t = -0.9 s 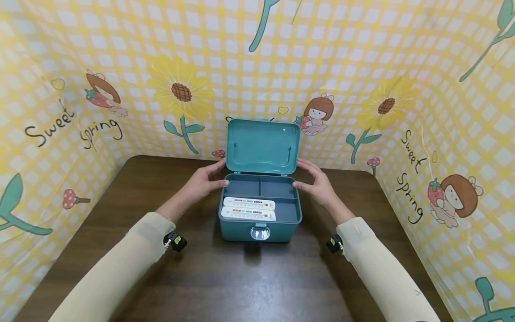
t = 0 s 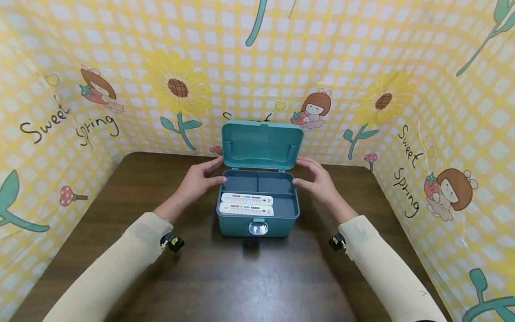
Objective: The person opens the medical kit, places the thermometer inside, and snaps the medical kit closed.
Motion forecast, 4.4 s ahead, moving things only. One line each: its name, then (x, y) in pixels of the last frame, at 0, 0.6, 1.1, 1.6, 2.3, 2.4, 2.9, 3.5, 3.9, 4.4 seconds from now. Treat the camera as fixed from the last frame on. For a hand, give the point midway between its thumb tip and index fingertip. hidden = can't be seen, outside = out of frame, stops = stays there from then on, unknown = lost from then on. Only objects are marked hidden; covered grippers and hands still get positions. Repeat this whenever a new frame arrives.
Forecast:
left hand: (217, 166) (215, 168) (212, 171) (214, 176) (214, 186) (214, 187) (216, 187) stops
right hand: (286, 170) (288, 170) (289, 175) (287, 181) (288, 192) (288, 193) (286, 192) stops

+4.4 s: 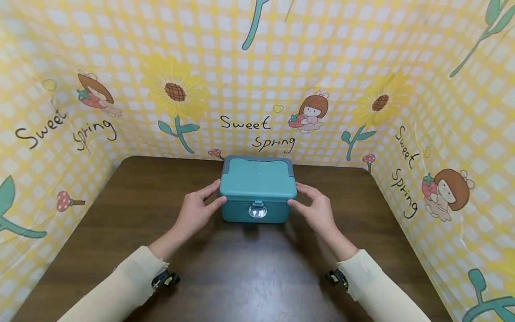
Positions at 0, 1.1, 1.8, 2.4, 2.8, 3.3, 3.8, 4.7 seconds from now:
right hand: (282, 192) (283, 195) (259, 208) (248, 211) (249, 209) (249, 202) stops

